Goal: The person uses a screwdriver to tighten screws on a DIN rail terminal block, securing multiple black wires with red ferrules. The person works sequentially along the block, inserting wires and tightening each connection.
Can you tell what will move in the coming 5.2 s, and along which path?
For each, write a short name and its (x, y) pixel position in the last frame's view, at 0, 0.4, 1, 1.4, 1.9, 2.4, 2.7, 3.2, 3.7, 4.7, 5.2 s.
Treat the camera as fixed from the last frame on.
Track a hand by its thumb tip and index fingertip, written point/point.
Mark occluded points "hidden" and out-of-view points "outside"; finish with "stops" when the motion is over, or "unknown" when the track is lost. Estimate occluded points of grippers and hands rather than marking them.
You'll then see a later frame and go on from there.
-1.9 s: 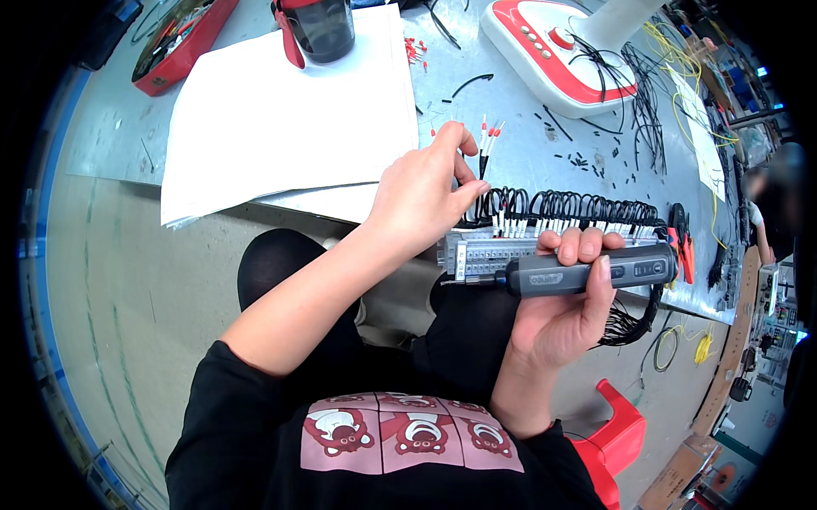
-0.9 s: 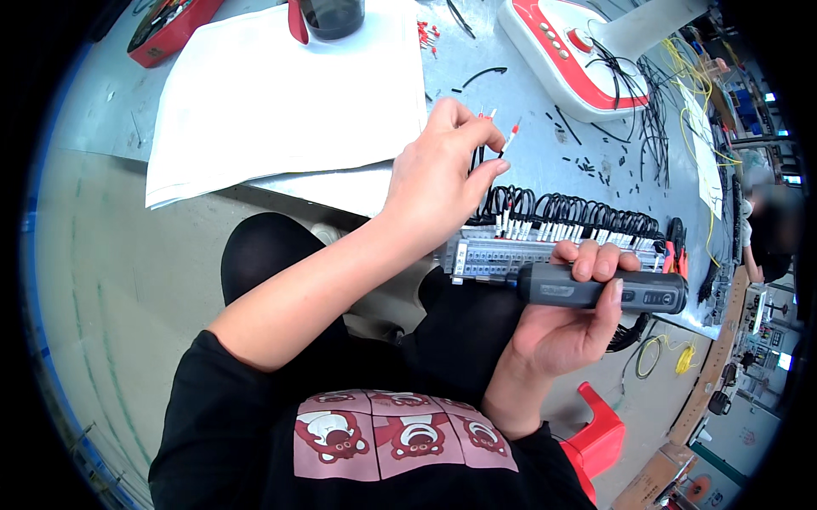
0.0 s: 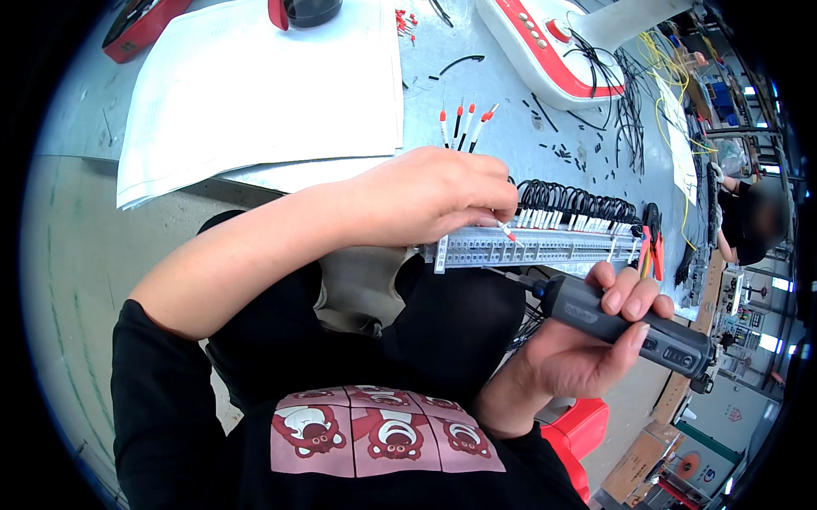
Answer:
dark grey electric screwdriver: (615, 325) (609, 312) (589, 316) (581, 314) (583, 312) (572, 291) (570, 283) (536, 287) (539, 293) (538, 283) (531, 276)
black wire with red ferrule: (504, 229) (480, 212) (473, 212) (466, 209) (464, 208) (464, 204) hidden hidden hidden hidden hidden
left hand: (487, 219)/(497, 213) (466, 194)/(478, 192) (449, 188)/(469, 187) (449, 192)/(460, 185) (451, 195)/(461, 186) (449, 192)/(460, 185) (451, 194)/(461, 188) (444, 204)/(449, 196) (464, 211)/(459, 197) (461, 216)/(457, 206) (466, 213)/(462, 204)
right hand: (642, 331)/(673, 300) (627, 330)/(669, 293) (578, 322)/(648, 298) (558, 345)/(632, 285) (599, 350)/(686, 292) (580, 331)/(644, 265) (579, 320)/(640, 271) (581, 377)/(649, 320) (583, 376)/(653, 322) (568, 330)/(646, 309) (532, 322)/(613, 312)

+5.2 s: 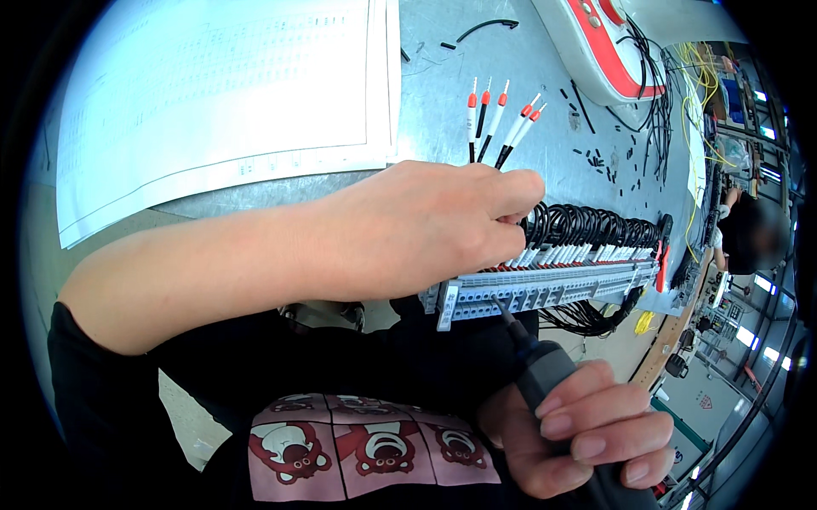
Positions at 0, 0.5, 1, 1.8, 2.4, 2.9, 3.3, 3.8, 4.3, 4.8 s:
dark grey electric screwdriver: (564, 402) (563, 408) (566, 405) (588, 436) (585, 451) (596, 478) (616, 349) (588, 347) stops
left hand: (481, 253)/(478, 242) (481, 255)/(478, 244) (478, 256)/(477, 243) (458, 256)/(483, 242) (426, 314)/(476, 278) (424, 308)/(473, 263) (505, 239)/(484, 174) (499, 227)/(476, 166) (504, 229)/(472, 169) (497, 226)/(473, 178)
right hand: (556, 477)/(635, 464) (547, 476)/(630, 462) (552, 468)/(635, 456) (561, 491)/(614, 460) (518, 485)/(587, 465) (538, 456)/(603, 451) (661, 340)/(654, 344) (620, 333)/(616, 329) (618, 333)/(615, 334) (619, 338)/(613, 340)

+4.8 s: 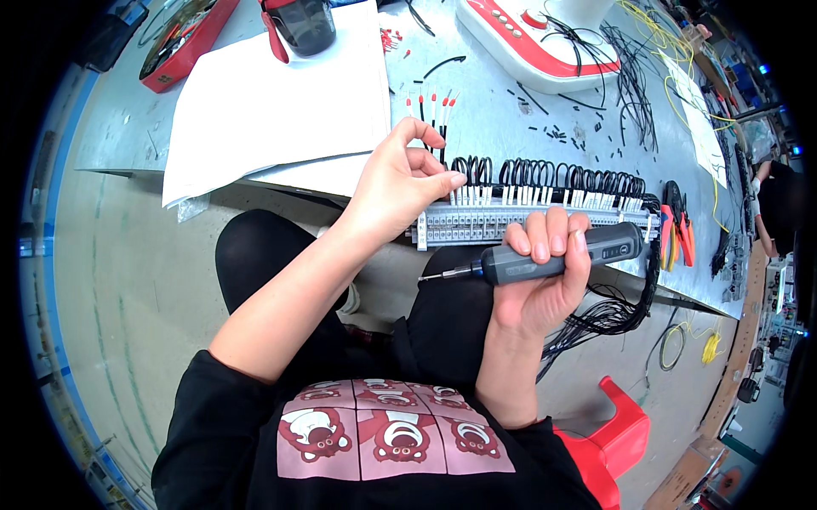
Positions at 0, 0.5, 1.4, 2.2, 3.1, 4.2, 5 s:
dark grey electric screwdriver: (554, 255) (546, 252) (541, 240) (540, 242) (542, 239) (538, 241) (555, 234)
left hand: (460, 177)/(439, 150) (462, 172)/(449, 156) (460, 171)/(440, 147) (467, 175)/(439, 143) (467, 176)/(440, 146) (465, 178)/(447, 144) (442, 162)/(446, 140)
right hand: (581, 235)/(577, 240) (577, 233)/(574, 236) (527, 256)/(531, 229) (524, 253)/(527, 223) (526, 253)/(526, 223) (526, 238)/(520, 209) (530, 238)/(530, 215)

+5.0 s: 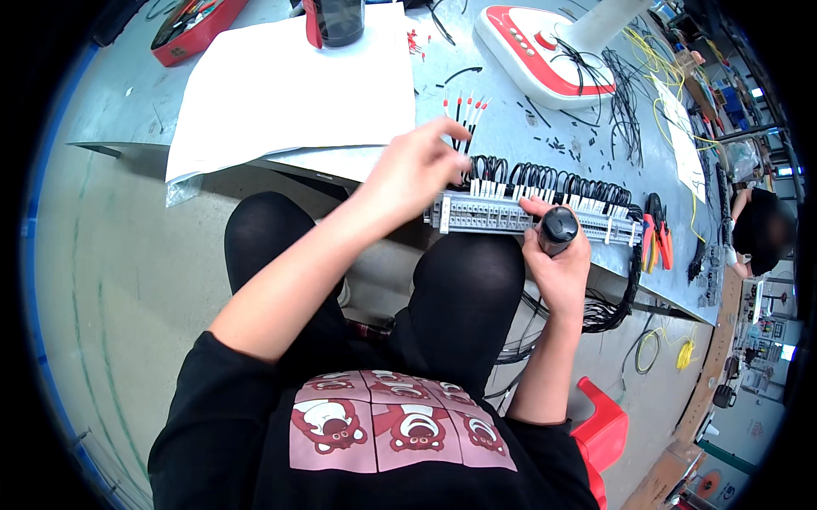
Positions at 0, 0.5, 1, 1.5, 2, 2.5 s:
dark grey electric screwdriver: (555, 231) (589, 233) (602, 239) (568, 236) (566, 239) (590, 254)
wired DIN rail terminal block: (536, 218) (529, 216) (514, 196) stops
pair of black wires with red ferrules: (475, 117) (475, 117) (475, 117) (471, 121) (470, 134) (476, 186)
left hand: (462, 160)/(465, 141) (454, 132)/(463, 111) (455, 135)/(462, 110) (472, 143)/(472, 133) (465, 154)/(472, 140) (436, 186)/(468, 187)
right hand: (533, 233)/(534, 213) (549, 230)/(566, 229) (630, 223)/(637, 218) (572, 213)/(595, 218) (563, 217)/(592, 223) (610, 243)/(621, 242)

